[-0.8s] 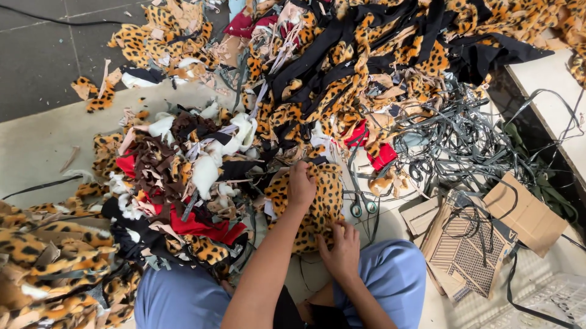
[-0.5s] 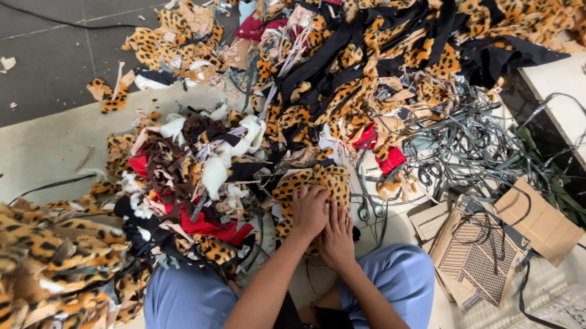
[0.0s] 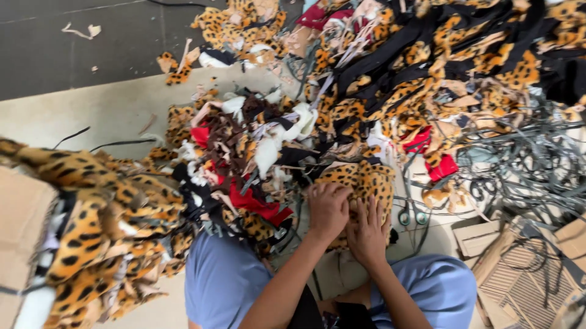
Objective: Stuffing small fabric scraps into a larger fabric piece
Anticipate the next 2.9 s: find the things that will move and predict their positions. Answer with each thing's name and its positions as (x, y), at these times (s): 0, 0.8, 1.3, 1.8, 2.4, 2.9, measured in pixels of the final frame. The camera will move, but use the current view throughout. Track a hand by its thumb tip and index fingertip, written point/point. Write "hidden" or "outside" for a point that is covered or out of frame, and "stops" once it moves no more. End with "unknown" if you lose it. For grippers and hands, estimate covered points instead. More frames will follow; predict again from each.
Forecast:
small leopard-print fabric scrap: (256, 226) (257, 217) (258, 209) (233, 196) (283, 216) (346, 222)
left hand: (344, 197)/(352, 194) (237, 192)/(235, 185) (240, 202)/(244, 183) (219, 193)/(219, 183) (293, 221)/(295, 209) (341, 215)/(343, 216)
right hand: (348, 223)/(358, 199) (263, 230)/(270, 227) (273, 206)/(260, 198) (266, 208)/(258, 198) (289, 202)/(293, 223) (351, 223)/(355, 227)

